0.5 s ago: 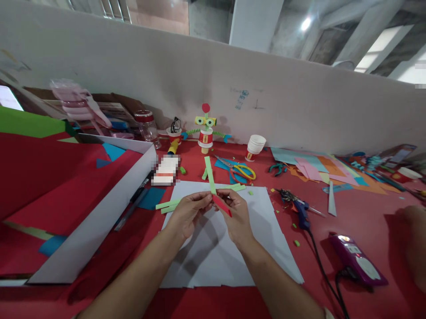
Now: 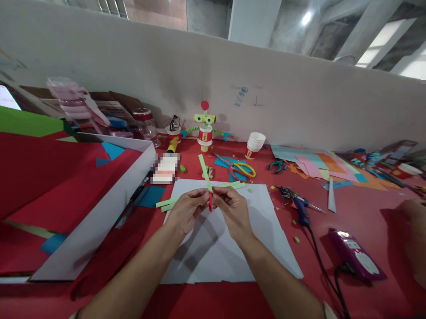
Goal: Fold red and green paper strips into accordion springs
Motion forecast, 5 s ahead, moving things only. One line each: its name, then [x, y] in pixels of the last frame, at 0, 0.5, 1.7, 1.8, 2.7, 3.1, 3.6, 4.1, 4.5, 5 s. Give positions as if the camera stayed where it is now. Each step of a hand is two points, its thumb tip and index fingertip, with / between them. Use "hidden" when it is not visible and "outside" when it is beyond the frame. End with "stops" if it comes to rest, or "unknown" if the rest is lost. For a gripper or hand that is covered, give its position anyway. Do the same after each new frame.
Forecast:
left hand: [213, 195]/[210, 193] [211, 189]/[210, 191] [214, 193]/[207, 194] [217, 199]/[209, 199] [210, 193]/[198, 191] [211, 190]/[205, 189] stops

